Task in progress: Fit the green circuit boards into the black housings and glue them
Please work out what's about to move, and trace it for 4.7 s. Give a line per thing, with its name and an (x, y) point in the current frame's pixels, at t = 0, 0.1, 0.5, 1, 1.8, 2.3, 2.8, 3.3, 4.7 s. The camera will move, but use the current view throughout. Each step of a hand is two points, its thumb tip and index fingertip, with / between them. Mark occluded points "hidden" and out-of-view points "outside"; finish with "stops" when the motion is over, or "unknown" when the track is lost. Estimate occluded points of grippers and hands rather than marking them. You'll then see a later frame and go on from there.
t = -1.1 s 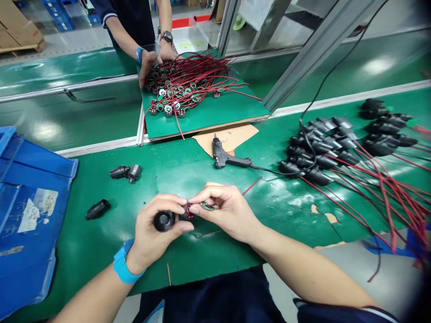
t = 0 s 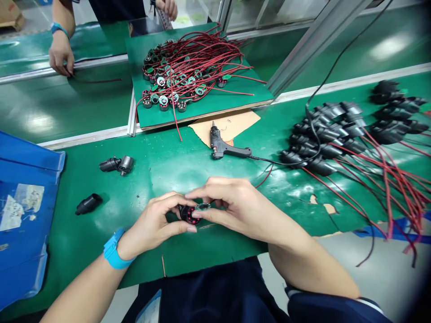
black plastic housing: (185, 213) (188, 213) (183, 201) (163, 203) (146, 194) (150, 198) (150, 201) (149, 206) (165, 201)
green circuit board with red wire: (203, 207) (201, 203) (193, 194) (176, 191) (158, 181) (162, 184) (164, 187) (166, 192) (168, 198)
black hot glue gun: (222, 147) (222, 147) (222, 147) (222, 147) (236, 161) (217, 181) (206, 186) (221, 147) (225, 149)
left hand: (197, 229)/(196, 208) (196, 229)/(197, 208) (187, 207)/(190, 192) (177, 199)/(172, 187) (161, 189)/(152, 179) (164, 193)/(156, 183) (165, 196)/(156, 185) (169, 200)/(159, 190) (177, 203)/(179, 194)
right hand: (197, 213)/(186, 201) (199, 209)/(186, 194) (195, 201)/(184, 188) (181, 197)/(187, 199) (231, 173)/(235, 178) (210, 194)/(219, 193) (207, 190)/(215, 182) (217, 157)/(210, 143) (189, 203)/(171, 199)

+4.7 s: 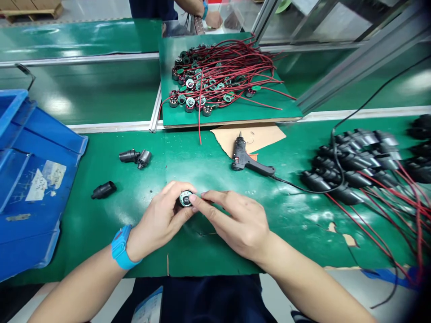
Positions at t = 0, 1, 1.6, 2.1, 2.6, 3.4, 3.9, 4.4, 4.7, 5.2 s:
black plastic housing: (182, 201) (184, 201) (188, 207) (184, 198) (181, 198) (277, 206) outside hidden hidden hidden
green circuit board with red wire: (187, 198) (188, 199) (193, 207) (189, 198) (184, 197) hidden hidden hidden hidden hidden
black plastic housing: (143, 159) (143, 159) (143, 159) (143, 159) (143, 159) (143, 159) (153, 164) (163, 170) (168, 175) (165, 177)
left hand: (194, 205)/(197, 196) (187, 201)/(196, 194) (195, 216)/(204, 200) (199, 213)/(199, 193) (189, 198)/(198, 191) (188, 197)/(179, 158) unknown
right hand: (208, 207)/(191, 200) (200, 207)/(197, 201) (203, 208)/(199, 216) (208, 206)/(205, 199) (211, 215)/(211, 209) (299, 226)/(281, 205) outside (420, 140)/outside (243, 114)/(236, 112) (199, 114)/(204, 105)

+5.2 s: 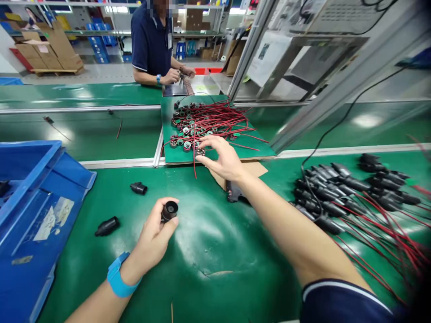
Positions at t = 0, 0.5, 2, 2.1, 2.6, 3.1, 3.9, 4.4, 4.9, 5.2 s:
black hot glue gun: (234, 193) (234, 193) (234, 193) (234, 193) (234, 193) (234, 193) (234, 193) (236, 192) (237, 208) (238, 226)
black plastic housing: (169, 211) (189, 241) (196, 233) (199, 239) (201, 238) (203, 240) (187, 238) (180, 233) (173, 228) (174, 230)
green circuit board with red wire: (201, 149) (236, 258) (211, 229) (213, 231) (213, 233) (216, 233) (200, 229) (193, 225) (186, 217) (186, 218)
left hand: (175, 217)/(176, 204) (198, 248)/(199, 236) (201, 245)/(203, 232) (200, 243)/(203, 230) (198, 243)/(207, 231) (201, 248)/(209, 234) (198, 239)/(195, 222) (192, 232)/(188, 221) (186, 225)/(182, 214) (187, 227)/(182, 216)
right hand: (196, 157)/(199, 150) (243, 266)/(234, 252) (207, 242)/(207, 232) (206, 240)/(204, 229) (205, 245)/(204, 229) (206, 243)/(204, 230) (205, 241)/(209, 243) (250, 204)/(242, 187) unknown

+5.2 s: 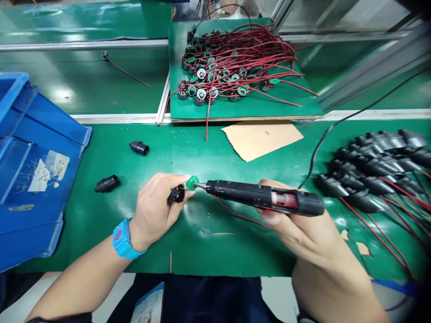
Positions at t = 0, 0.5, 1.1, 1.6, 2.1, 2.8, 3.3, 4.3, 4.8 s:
black hot glue gun: (261, 196) (244, 207) (261, 154) stops
black plastic housing: (176, 194) (175, 192) (176, 201) (194, 195) (196, 193) (203, 206) (203, 209) (203, 219) (205, 216)
green circuit board with red wire: (192, 182) (191, 182) (197, 191) (206, 188) (203, 192) (216, 211) (216, 211) (218, 222) (220, 218)
left hand: (192, 192)/(188, 179) (192, 192)/(187, 180) (196, 199)/(190, 187) (200, 202)/(204, 183) (201, 202)/(209, 183) (206, 215)/(221, 196) (203, 217)/(219, 198) (201, 226)/(221, 208) (207, 225)/(221, 204)
right hand: (255, 209)/(266, 215) (240, 208)/(249, 204) (244, 173)/(235, 163) (221, 195)/(214, 194) (230, 208)/(206, 198) (224, 214)/(227, 198) (214, 221)/(221, 196) (210, 225)/(217, 202) (216, 223)/(219, 195)

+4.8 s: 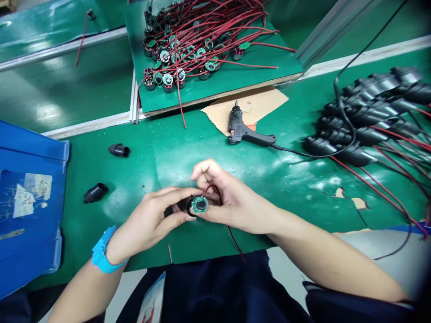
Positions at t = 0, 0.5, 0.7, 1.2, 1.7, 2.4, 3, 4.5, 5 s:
black plastic housing: (187, 205) (186, 199) (186, 200) (188, 199) (184, 192) (175, 186) (177, 187) (156, 160) (158, 160)
green circuit board with red wire: (200, 205) (194, 197) (193, 196) (192, 195) (190, 191) (177, 185) (176, 188) (160, 167) (162, 166)
left hand: (191, 214)/(202, 191) (190, 210)/(196, 186) (190, 211)/(196, 187) (191, 210)/(196, 186) (189, 205)/(190, 178) (178, 189)/(183, 176) (179, 192)/(184, 178) (139, 171)/(141, 153) (130, 159)/(124, 149)
right hand: (195, 212)/(194, 183) (197, 202)/(201, 198) (195, 199)/(201, 198) (196, 192)/(195, 194) (201, 187)/(187, 183) (190, 198)/(185, 190) (190, 201)/(181, 193) (193, 194)/(206, 212) (194, 180)/(192, 181)

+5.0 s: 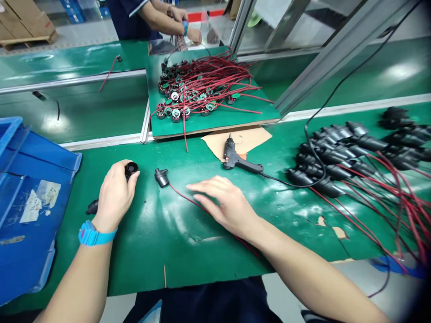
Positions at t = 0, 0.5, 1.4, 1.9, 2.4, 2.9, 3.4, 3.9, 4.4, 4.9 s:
black plastic housing: (131, 170) (141, 187) (149, 186) (146, 183) (175, 204) (184, 209) (183, 209) (189, 213) (191, 211) (187, 205)
green circuit board with red wire: hidden (212, 107) (206, 112) outside (232, 215) (211, 209) (207, 211) (205, 199) (201, 203) (193, 200)
left hand: (138, 173)/(134, 164) (154, 183)/(144, 178) (159, 188)/(155, 179) (154, 188)/(150, 173) (181, 210)/(183, 193) (191, 222)/(191, 198) (195, 224)/(192, 204) (195, 223)/(194, 205) (195, 224)/(196, 207) (193, 215)/(192, 206)
right hand: (195, 197)/(193, 199) (214, 108)/(210, 105) (205, 113)/(200, 113) outside (233, 215)/(225, 211) (199, 207)/(198, 210) (194, 209)/(194, 209) (206, 202)/(198, 200) (206, 207)/(191, 194) (199, 215)/(187, 199)

